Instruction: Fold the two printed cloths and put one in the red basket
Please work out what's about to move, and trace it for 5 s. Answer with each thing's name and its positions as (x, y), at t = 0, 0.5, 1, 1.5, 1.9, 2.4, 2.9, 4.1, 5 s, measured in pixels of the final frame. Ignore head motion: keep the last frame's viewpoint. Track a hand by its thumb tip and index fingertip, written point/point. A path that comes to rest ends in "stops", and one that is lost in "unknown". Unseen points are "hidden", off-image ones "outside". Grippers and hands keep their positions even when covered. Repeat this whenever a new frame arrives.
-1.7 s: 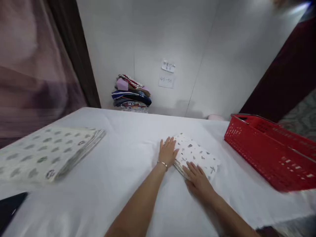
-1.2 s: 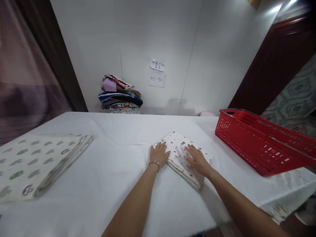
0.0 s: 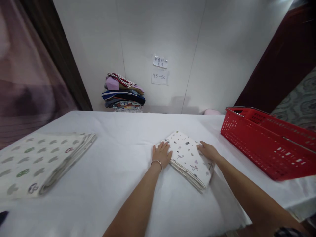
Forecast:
folded white cloth with small prints: (187, 158) (187, 159) (179, 153) (182, 153) (183, 152) (182, 150) (182, 151) (178, 160) (173, 160)
left hand: (171, 151)/(170, 146) (168, 148)/(166, 143) (156, 144)/(153, 140) (157, 145)/(156, 143) (156, 144)/(157, 143) (159, 144)/(155, 141) (159, 144)/(155, 141) (160, 157)/(157, 147) (166, 147)/(160, 140)
right hand: (198, 145)/(200, 141) (186, 139)/(190, 140) (169, 133)/(171, 132) (188, 139)/(190, 140) (202, 155)/(204, 150) (206, 164)/(210, 160) (201, 161)/(200, 162) (196, 161)/(195, 149) (182, 151)/(183, 143)

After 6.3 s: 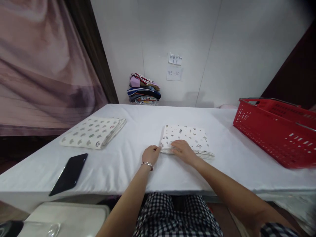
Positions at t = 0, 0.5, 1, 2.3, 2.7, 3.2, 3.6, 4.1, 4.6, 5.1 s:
left hand: (159, 147)/(159, 151) (160, 150)/(160, 153) (160, 149)/(161, 153) (162, 150)/(162, 152) (161, 150)/(164, 150) (166, 152)/(162, 152) (166, 150)/(164, 153) (162, 147)/(163, 151) stops
right hand: (172, 150)/(169, 146) (166, 151)/(164, 150) (165, 148)/(164, 149) (166, 149)/(164, 148) (166, 150)/(164, 148) (168, 145)/(168, 146) (169, 145)/(168, 145) (168, 146)/(165, 145) (166, 148)/(165, 147) (167, 153)/(163, 148)

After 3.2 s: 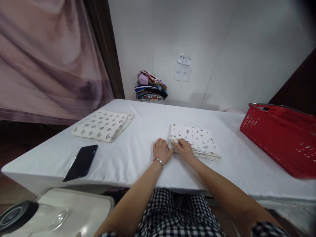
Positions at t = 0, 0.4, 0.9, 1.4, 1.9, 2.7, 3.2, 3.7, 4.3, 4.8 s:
left hand: (173, 149)/(169, 149) (172, 148)/(170, 151) (170, 144)/(170, 148) (169, 145)/(169, 147) (171, 143)/(168, 143) (169, 142)/(167, 141) (170, 142)/(167, 139) (171, 143)/(169, 141) (170, 144)/(168, 139) (168, 145)/(167, 140)
right hand: (176, 143)/(175, 144) (177, 143)/(175, 143) (175, 144)/(173, 143) (174, 146)/(172, 145) (175, 150)/(171, 145) (217, 156)/(216, 150) (215, 146)/(215, 150) (212, 148)/(214, 150) (211, 146)/(213, 142) (170, 136)/(170, 129)

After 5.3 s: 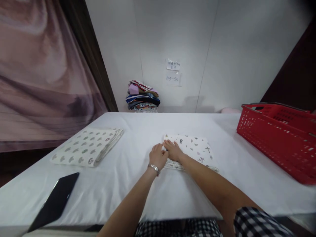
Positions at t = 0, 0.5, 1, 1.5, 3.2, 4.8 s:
right hand: (162, 152)/(162, 143) (182, 145)/(181, 139) (192, 143)/(192, 137) (197, 145)/(198, 138) (219, 160)/(215, 159) (212, 164)/(218, 167)

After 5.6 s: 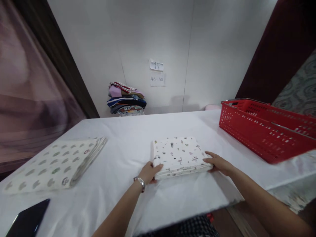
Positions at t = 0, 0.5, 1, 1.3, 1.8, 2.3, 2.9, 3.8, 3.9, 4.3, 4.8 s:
left hand: (163, 164)/(157, 167) (156, 149)/(148, 149) unknown
right hand: (204, 158)/(204, 152) (197, 142)/(200, 140) (192, 139)/(195, 135) (190, 139)/(193, 133) (181, 149)/(179, 142) (181, 149)/(180, 143) (155, 158)/(157, 160) (157, 160)/(158, 162) (156, 160)/(157, 162) (156, 161)/(156, 162) (156, 162)/(153, 161)

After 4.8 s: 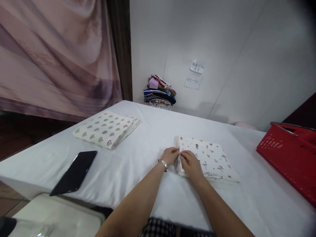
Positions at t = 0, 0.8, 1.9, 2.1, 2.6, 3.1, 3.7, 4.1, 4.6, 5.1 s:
folded white cloth with small prints: (205, 157) (205, 158) (203, 158) (203, 157) (202, 158) (203, 158) (199, 159) stops
left hand: (179, 152)/(180, 150) (180, 153)/(180, 151) (179, 155)/(180, 151) (179, 155)/(179, 150) (182, 151)/(175, 146) (188, 154)/(177, 147) (180, 155)/(169, 147) (178, 157)/(169, 148) (182, 159)/(172, 148) (189, 150)/(182, 141)
right hand: (183, 157)/(179, 154) (184, 147)/(180, 144) (197, 187)/(191, 172) (209, 191)/(201, 177) (230, 165)/(232, 162) (225, 165)/(227, 163) (224, 169)/(224, 166) (220, 156)/(224, 154) (216, 149)/(219, 146) (216, 151)/(218, 149)

